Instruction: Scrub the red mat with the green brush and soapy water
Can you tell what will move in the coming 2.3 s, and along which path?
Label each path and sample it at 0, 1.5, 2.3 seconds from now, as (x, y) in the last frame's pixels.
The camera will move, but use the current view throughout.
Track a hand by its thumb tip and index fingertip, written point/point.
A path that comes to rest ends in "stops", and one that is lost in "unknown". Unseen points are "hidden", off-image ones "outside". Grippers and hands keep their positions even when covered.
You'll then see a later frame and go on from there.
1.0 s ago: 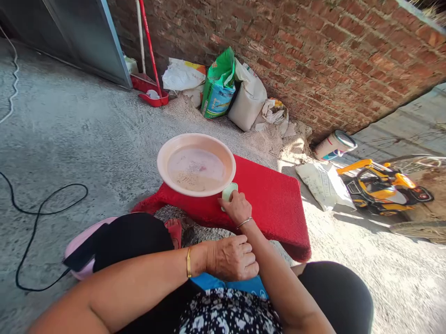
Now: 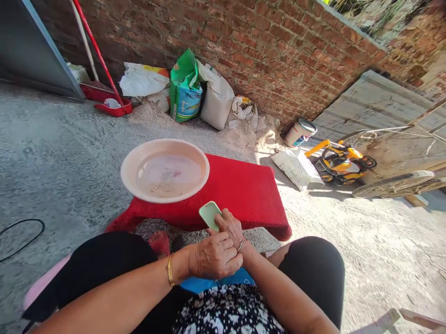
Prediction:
light green scrub brush: (212, 216) (263, 196) (259, 190)
left hand: (239, 262)/(236, 259) (221, 220)/(227, 207) (222, 220)/(227, 207)
right hand: (208, 228)/(216, 224) (262, 204)/(262, 199) (257, 197)/(259, 192)

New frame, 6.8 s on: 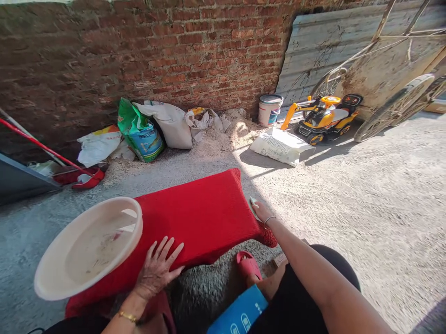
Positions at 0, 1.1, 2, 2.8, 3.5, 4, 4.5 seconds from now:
light green scrub brush: (254, 204) (256, 212) (266, 220) (239, 228) (211, 236) (274, 219) (194, 233)
right hand: (252, 202)/(253, 203) (253, 212)/(256, 214) (264, 222)/(266, 222) unknown

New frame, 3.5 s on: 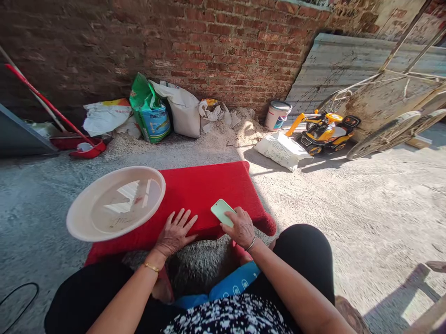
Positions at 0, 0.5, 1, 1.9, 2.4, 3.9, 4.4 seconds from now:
light green scrub brush: (224, 212) (279, 207) (211, 207) (256, 194) (233, 196) (160, 224) (198, 215)
left hand: (195, 232)/(197, 217) (195, 233)/(197, 217) (195, 233)/(197, 217) (197, 236)/(198, 217) (197, 234)/(196, 216) (166, 233)/(156, 221) (205, 225)/(195, 214)
right hand: (223, 224)/(226, 213) (272, 209)/(278, 206) (210, 218)/(213, 208) (252, 199)/(258, 194) (230, 203)/(235, 197) (245, 190)/(251, 186) (249, 195)/(255, 194)

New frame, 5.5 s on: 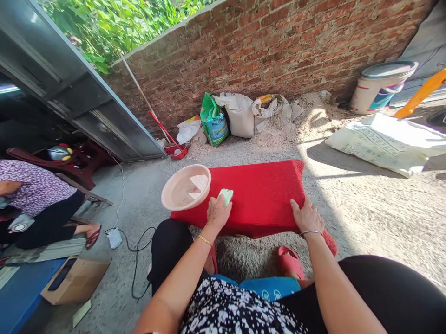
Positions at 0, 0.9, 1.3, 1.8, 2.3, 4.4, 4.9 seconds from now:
light green scrub brush: (224, 198) (242, 196) (233, 192) (272, 200) (254, 191) hidden hidden
left hand: (231, 205)/(224, 196) (248, 205)/(240, 195) (240, 198)/(233, 190) (274, 209)/(267, 196) (259, 200)/(251, 190) unknown

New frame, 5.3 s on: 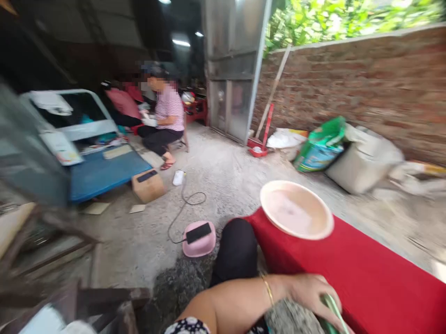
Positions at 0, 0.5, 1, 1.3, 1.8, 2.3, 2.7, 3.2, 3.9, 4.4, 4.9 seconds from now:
light green scrub brush: (334, 314) outside (347, 313) outside outside (379, 329) outside (325, 281) outside outside (373, 304)
left hand: outside/(337, 318) (334, 301)/(343, 287) (313, 288)/(326, 268) (315, 286)/(326, 268) (315, 282)/(326, 269) (315, 285)/(326, 268) (310, 285)/(324, 267) (295, 265)/(303, 247) (296, 258)/(303, 247) stops

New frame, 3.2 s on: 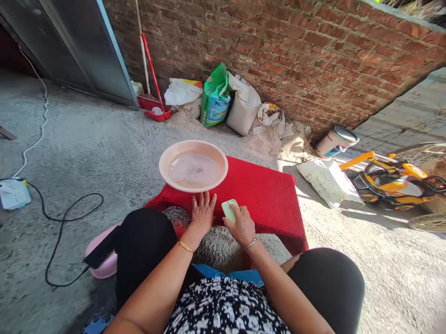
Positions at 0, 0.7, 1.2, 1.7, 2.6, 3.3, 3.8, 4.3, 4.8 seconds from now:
light green scrub brush: (231, 211) (268, 213) (266, 213) (254, 205) (265, 207) (295, 221) (283, 221) (283, 221) (279, 218)
right hand: (225, 219)/(230, 206) (260, 218)/(268, 208) (261, 217)/(266, 208) (248, 212)/(252, 201) (258, 212)/(263, 204) (287, 221)/(292, 217) (277, 224)/(282, 218) (276, 225)/(281, 217) (272, 223)/(278, 214)

